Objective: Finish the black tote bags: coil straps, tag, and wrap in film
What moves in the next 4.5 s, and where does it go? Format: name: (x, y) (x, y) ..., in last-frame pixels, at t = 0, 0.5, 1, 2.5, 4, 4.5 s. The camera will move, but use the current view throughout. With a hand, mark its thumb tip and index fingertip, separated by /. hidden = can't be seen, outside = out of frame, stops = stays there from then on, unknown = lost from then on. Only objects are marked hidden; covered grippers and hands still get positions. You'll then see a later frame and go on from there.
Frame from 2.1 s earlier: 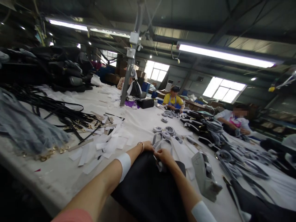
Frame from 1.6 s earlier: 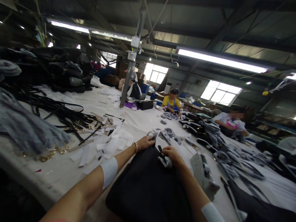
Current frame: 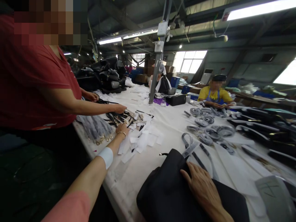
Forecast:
black tote bag: (185, 194) (182, 202) (202, 219) outside outside (193, 215)
black strap tag with gold buckle: hidden (132, 117) (237, 163) (218, 179) (209, 180) (209, 178)
left hand: (130, 126)/(128, 124) (132, 114)/(132, 113) (250, 167)/(239, 160) (226, 178)/(226, 175) (205, 170)/(200, 169) (205, 174)/(204, 176)
right hand: (182, 172)/(186, 163) (187, 167)/(189, 155) (238, 166)/(229, 161) (219, 165)/(220, 169) (215, 188)/(216, 182) (212, 183)/(215, 180)

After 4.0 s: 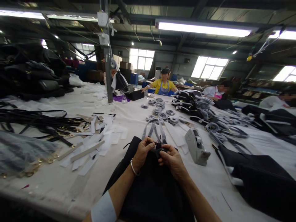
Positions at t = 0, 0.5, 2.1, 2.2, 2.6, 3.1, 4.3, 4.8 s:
black tote bag: (150, 185) (147, 177) (133, 164) (131, 169) (146, 183) (146, 187) stops
left hand: (155, 143)/(153, 144) (156, 146)/(156, 148) (160, 153)/(159, 149) (159, 154)/(159, 151) (158, 148)/(156, 151) (158, 147)/(156, 152) (159, 153)/(156, 157) (159, 160)/(158, 162)

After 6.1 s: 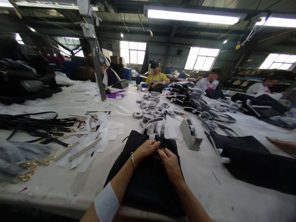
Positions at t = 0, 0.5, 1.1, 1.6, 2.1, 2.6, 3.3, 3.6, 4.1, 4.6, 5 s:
black tote bag: (147, 176) (148, 174) (151, 173) (150, 174) (150, 176) (150, 176) (150, 173) (149, 171) (150, 170) (151, 167) (152, 169)
black strap tag with gold buckle: (159, 152) (158, 157) (161, 161) (159, 162) (157, 162) (163, 154) (166, 139) (169, 143) (163, 150) (164, 144) (165, 146)
left hand: (161, 142)/(157, 150) (168, 142)/(165, 148) (167, 135)/(164, 137) (163, 130)/(160, 135) (164, 139)/(165, 146) (167, 143)/(165, 145) (166, 141)/(166, 138) (164, 139)/(165, 137) (159, 139)/(164, 132) (162, 135)/(165, 131) (162, 134)/(164, 132)
right hand: (159, 149)/(160, 157) (157, 151)/(160, 160) (160, 154)/(159, 162) (161, 155)/(156, 160) (161, 156)/(154, 162) (164, 137)/(165, 137) (170, 139)/(172, 139) (168, 140)/(171, 140) (162, 143)/(162, 143) (163, 151)/(163, 145) (169, 135)/(167, 133)

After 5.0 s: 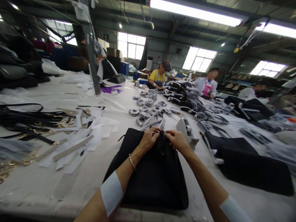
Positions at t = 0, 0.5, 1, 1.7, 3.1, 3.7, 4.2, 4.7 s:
black tote bag: (148, 171) (147, 171) (151, 177) (147, 172) stops
black strap tag with gold buckle: (162, 146) (160, 146) (159, 154) (161, 151) (163, 148) (170, 141) stops
white wrapping paper strip: hidden hidden hidden hidden (153, 127) (159, 144) stops
left hand: (159, 134)/(161, 131) (159, 134)/(161, 131) (161, 140)/(167, 134) (158, 138)/(162, 126) (156, 129)/(154, 122) (160, 144)/(156, 146) stops
right hand: (166, 134)/(165, 133) (162, 133)/(164, 138) (158, 144)/(159, 147) (157, 149)/(160, 152) (164, 150)/(162, 149) (176, 144)/(176, 143) (177, 142)/(177, 143) (174, 142)/(175, 142)

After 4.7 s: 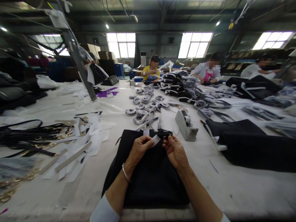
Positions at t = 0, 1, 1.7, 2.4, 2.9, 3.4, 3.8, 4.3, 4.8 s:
black strap tag with gold buckle: (165, 135) (159, 139) (159, 136) (159, 134) (158, 134) (158, 135) (157, 136) stops
white wrapping paper strip: (155, 140) (155, 144) (155, 156) (156, 142) (153, 145) (157, 139) (151, 148) (150, 149) (154, 142)
left hand: (155, 142)/(153, 144) (158, 146)/(157, 146) (158, 141)/(156, 145) (159, 129)/(157, 133) (155, 137)/(153, 140) (155, 141)/(157, 141) (154, 142)/(153, 142) (154, 143)/(152, 144) (152, 143)/(154, 145)
right hand: (169, 137)/(171, 137) (162, 138)/(161, 139) (159, 136)/(161, 138) (159, 136)/(159, 136) (155, 139)/(156, 141) (156, 137)/(157, 140) (153, 141)/(155, 143) stops

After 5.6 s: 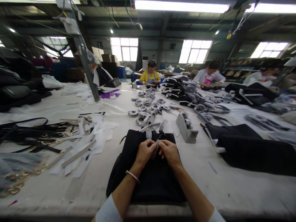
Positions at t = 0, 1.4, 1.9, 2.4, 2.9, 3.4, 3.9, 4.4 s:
piece of clear tape: hidden hidden hidden hidden (194, 132) (166, 144) (157, 142) (157, 144)
left hand: (157, 143)/(156, 147) (161, 147)/(160, 146) (159, 143)/(156, 147) stops
right hand: (158, 142)/(157, 144) (159, 142)/(164, 144) (162, 135)/(163, 141) (193, 125)/(194, 129) (195, 129)/(197, 133) (170, 143)/(171, 145) (156, 141)/(162, 144) (157, 145)/(159, 144)

